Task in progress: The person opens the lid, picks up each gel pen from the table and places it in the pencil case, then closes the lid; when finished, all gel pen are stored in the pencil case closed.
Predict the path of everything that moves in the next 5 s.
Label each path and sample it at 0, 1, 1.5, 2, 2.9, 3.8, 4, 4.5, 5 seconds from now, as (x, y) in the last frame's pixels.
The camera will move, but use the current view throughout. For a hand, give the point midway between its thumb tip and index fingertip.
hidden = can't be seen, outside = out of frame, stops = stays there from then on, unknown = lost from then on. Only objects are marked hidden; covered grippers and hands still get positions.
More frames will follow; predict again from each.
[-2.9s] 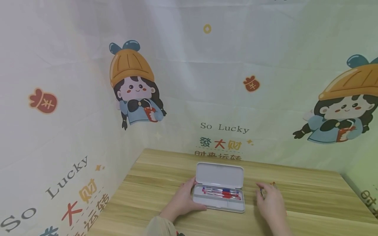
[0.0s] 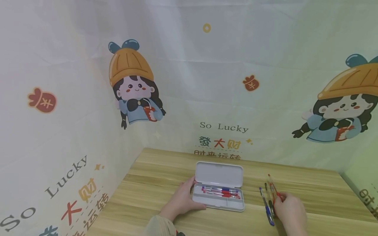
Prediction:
red gel pen: (275, 189) (224, 182) (216, 189) (214, 193) (217, 194) stops
right hand: (267, 189) (224, 182) (215, 188) (213, 189) (221, 183) (249, 184) (253, 185) (257, 187) (260, 190)

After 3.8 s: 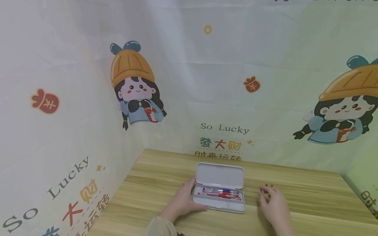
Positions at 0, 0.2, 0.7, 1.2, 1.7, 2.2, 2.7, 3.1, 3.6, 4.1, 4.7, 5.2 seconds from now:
red gel pen: (273, 197) (273, 197) (273, 197) (273, 197) (275, 196) (274, 197) (274, 197) (274, 197) (268, 190) (251, 183) (226, 185) (219, 187)
right hand: (250, 185) (254, 186) (258, 188) (261, 191) (265, 193) (265, 197) (264, 198) (264, 198) (259, 189) (244, 182) (224, 182) (217, 185)

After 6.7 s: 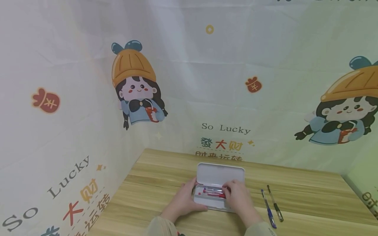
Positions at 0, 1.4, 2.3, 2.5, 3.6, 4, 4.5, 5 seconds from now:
black gel pen: (275, 203) (275, 203) (275, 203) (272, 197) (272, 198) (271, 194) (247, 183) (224, 186)
right hand: (216, 183) (254, 183) (263, 193) (263, 196) (264, 198) (263, 191) (239, 180) (219, 182)

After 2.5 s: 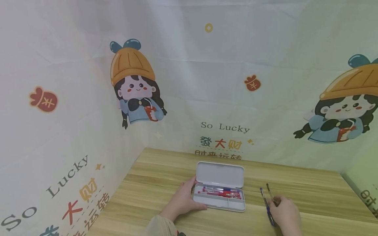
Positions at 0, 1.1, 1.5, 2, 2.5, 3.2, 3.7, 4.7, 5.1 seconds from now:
black gel pen: (271, 195) (271, 196) (270, 192) (246, 182) (223, 184) (218, 188) (219, 188) stops
right hand: (262, 194) (263, 196) (262, 190) (238, 178) (218, 181) (214, 185) (216, 183) (245, 182) (251, 186)

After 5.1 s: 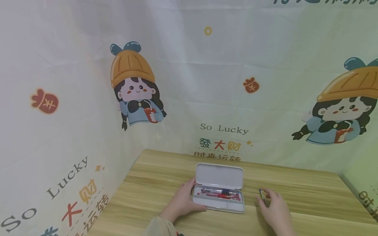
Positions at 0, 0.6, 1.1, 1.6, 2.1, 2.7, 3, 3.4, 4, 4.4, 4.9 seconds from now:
blue gel pen: (263, 198) (265, 203) (264, 202) (263, 201) (256, 188) (232, 182) (223, 184) (216, 186) (216, 189) (217, 189) (220, 191)
right hand: (250, 188) (254, 195) (255, 199) (254, 197) (246, 183) (226, 179) (219, 181) (212, 183) (211, 184) (212, 181) (222, 163)

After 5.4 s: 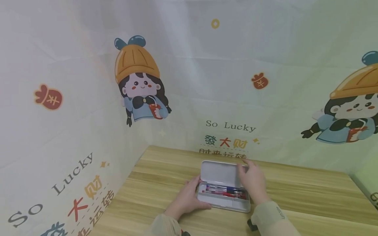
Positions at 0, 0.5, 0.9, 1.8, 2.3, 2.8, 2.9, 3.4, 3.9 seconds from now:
gray hinged pencil case: (224, 186) (225, 186) (224, 186) (223, 191) (223, 194) stops
right hand: (233, 158) (232, 162) (232, 162) (232, 179) (231, 192) (231, 196) (231, 196) (231, 198) (231, 199)

